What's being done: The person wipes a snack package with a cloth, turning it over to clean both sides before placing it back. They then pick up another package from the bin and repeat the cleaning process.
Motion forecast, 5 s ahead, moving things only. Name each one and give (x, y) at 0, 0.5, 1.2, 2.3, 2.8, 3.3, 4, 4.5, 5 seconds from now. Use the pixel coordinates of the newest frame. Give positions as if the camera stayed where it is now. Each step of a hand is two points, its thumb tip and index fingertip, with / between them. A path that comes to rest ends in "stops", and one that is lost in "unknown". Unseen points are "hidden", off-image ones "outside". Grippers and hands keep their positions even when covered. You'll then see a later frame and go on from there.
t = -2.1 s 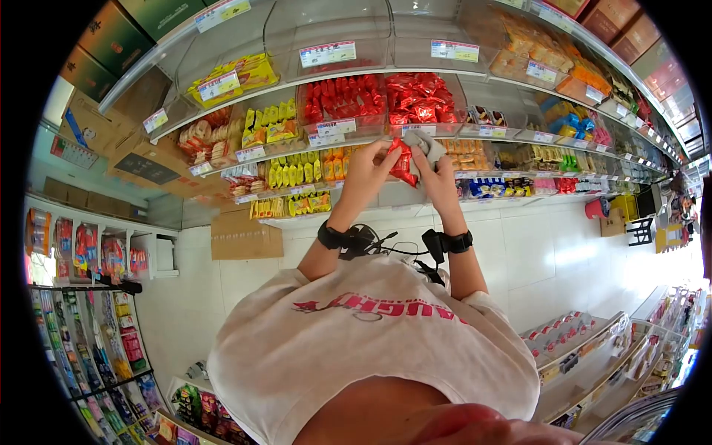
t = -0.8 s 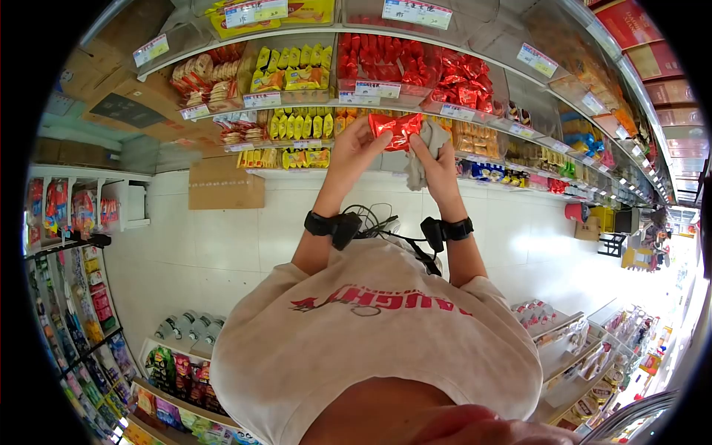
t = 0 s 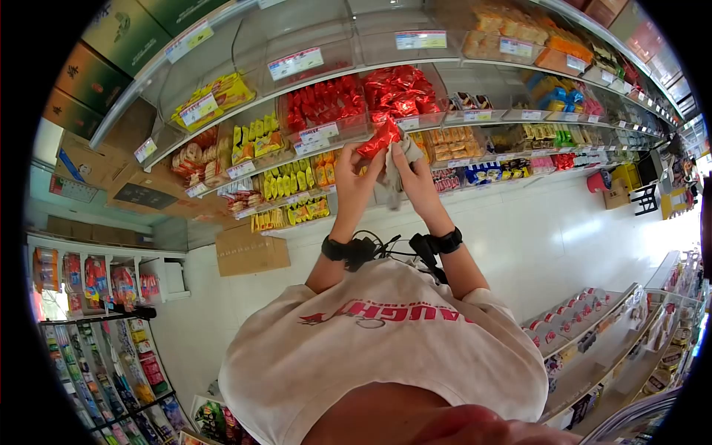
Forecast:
gray cloth: (398, 167) (480, 181) (474, 172) (441, 145) (422, 136) (380, 132) (369, 121) (414, 99) (433, 82)
red foil snack package: (379, 140) (454, 167) (447, 160) (409, 142) (391, 139) (350, 146) (364, 145) (397, 104) (407, 86)
left hand: (382, 155)/(373, 145) (447, 163)/(444, 151) (430, 161)/(432, 156) (402, 148)/(394, 133) (372, 132)/(377, 129) (333, 135)/(334, 131) (361, 125)/(361, 125) (393, 86)/(392, 87) (403, 77)/(400, 75)
right hand: (397, 147)/(390, 146) (477, 168)/(466, 158) (461, 171)/(459, 172) (449, 135)/(438, 134) (413, 133)/(415, 117) (365, 137)/(366, 124) (367, 119)/(368, 123) (411, 91)/(410, 97) (436, 72)/(437, 71)

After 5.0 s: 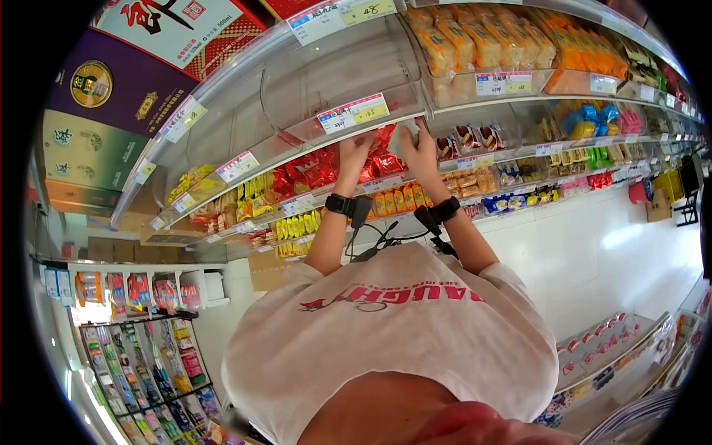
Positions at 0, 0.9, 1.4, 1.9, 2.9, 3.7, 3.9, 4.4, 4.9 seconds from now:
gray cloth: (403, 140) (296, 174) (297, 169) (291, 171) (293, 184) (368, 203) (387, 227) (428, 252) (372, 264)
red foil snack package: hidden hidden hidden hidden (270, 192) (322, 219) (364, 239) (401, 261) (343, 265)
left hand: (372, 133)/(372, 128) (307, 169)/(289, 149) (305, 186)/(305, 184) (287, 173)/(278, 156) (257, 189)/(265, 183) (311, 212)/(311, 205) (359, 225)/(358, 219) (390, 257)/(388, 250) (330, 259)/(328, 251)
right hand: (404, 129)/(410, 122) (292, 180)/(295, 167) (291, 169)/(299, 158) (288, 168)/(292, 155) (287, 174)/(300, 165) (365, 202)/(377, 178) (375, 230)/(379, 221) (438, 239)/(423, 225) (354, 260)/(354, 263)

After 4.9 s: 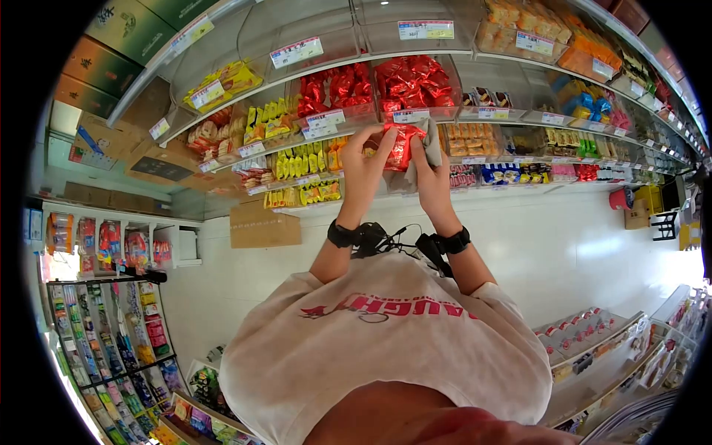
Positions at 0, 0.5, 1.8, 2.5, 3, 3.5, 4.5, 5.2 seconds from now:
gray cloth: (429, 148) (410, 132) (415, 162) (406, 157) (358, 156) (335, 157) (461, 168) (489, 171)
red foil snack package: (400, 146) hidden (380, 148) (370, 147) (311, 146) (311, 149) (442, 169) (474, 146)
left hand: (392, 134)/(388, 130) (374, 127)/(389, 132) (373, 136)/(383, 139) (366, 146)/(367, 137) (306, 148)/(308, 136) (305, 163)/(299, 147) (444, 169)/(441, 162) (465, 156)/(458, 144)
right hand: (413, 141)/(410, 148) (387, 157)/(378, 127) (401, 156)/(402, 149) (395, 151)/(400, 145) (355, 153)/(363, 146) (327, 152)/(330, 149) (457, 162)/(452, 154) (481, 172)/(486, 151)

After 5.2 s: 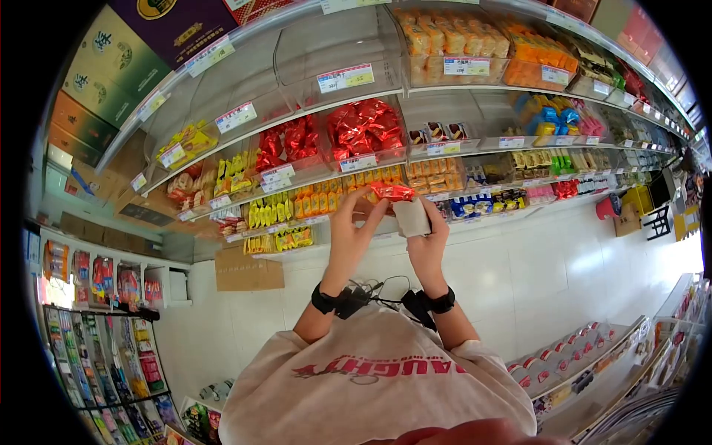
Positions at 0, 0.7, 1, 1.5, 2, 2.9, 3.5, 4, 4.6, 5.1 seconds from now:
gray cloth: (411, 217) (347, 197) (316, 197) (291, 204) (331, 188) (364, 123) (353, 130) (337, 129) (298, 144) (303, 149)
red foil snack package: (393, 194) (320, 203) (295, 203) (275, 200) (295, 167) (344, 131) hidden hidden hidden hidden
left hand: (382, 205)/(378, 193) (313, 198)/(317, 187) (278, 199)/(289, 193) (263, 197)/(273, 193) (286, 170)/(292, 164) (344, 132)/(339, 122) (331, 130)/(332, 115) (287, 143)/(289, 140) (283, 137)/(284, 131) (255, 145)/(264, 147)
right hand: (402, 219)/(406, 196) (335, 198)/(337, 196) (306, 197)/(312, 184) (291, 207)/(285, 178) (320, 190)/(327, 180) (364, 131)/(364, 114) (355, 136)/(354, 119) (335, 135)/(336, 120) (289, 138)/(296, 131) (307, 138)/(310, 140)

